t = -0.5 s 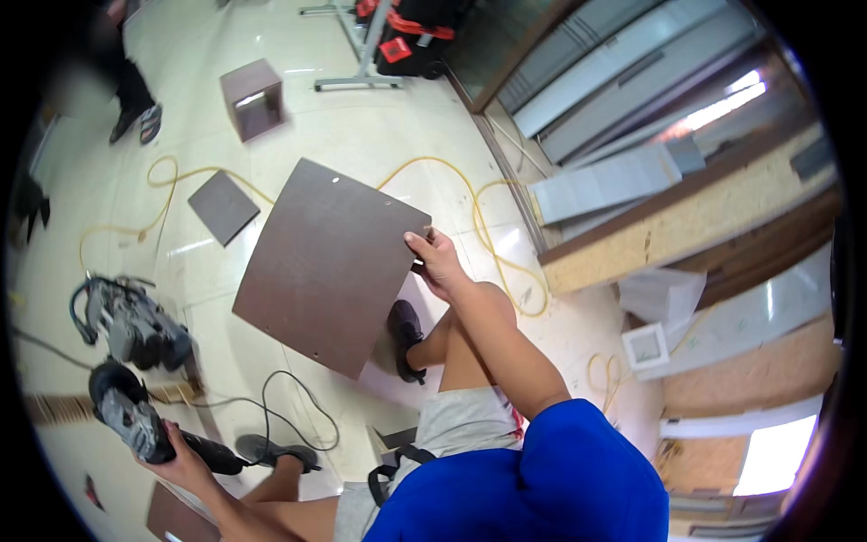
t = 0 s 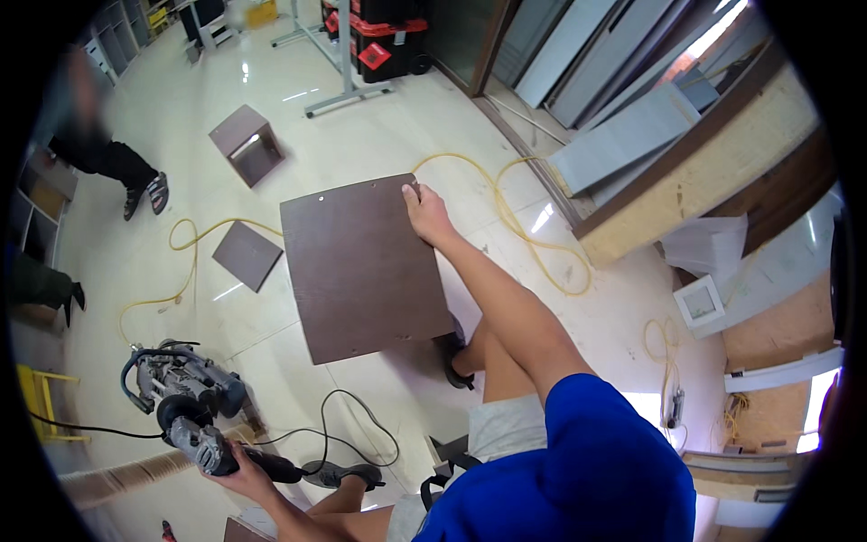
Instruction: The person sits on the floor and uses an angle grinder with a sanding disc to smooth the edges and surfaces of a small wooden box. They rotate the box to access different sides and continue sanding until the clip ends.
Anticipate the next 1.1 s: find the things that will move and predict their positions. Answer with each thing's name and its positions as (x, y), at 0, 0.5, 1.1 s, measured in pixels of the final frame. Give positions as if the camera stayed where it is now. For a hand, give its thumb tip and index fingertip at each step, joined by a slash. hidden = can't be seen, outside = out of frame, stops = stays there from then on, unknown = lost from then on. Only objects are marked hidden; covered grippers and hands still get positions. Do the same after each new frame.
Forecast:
large brown wooden box: (363, 268) (330, 265) (308, 307)
right hand: (406, 186)/(412, 195) (304, 187)/(312, 191) (306, 265)/(297, 250)

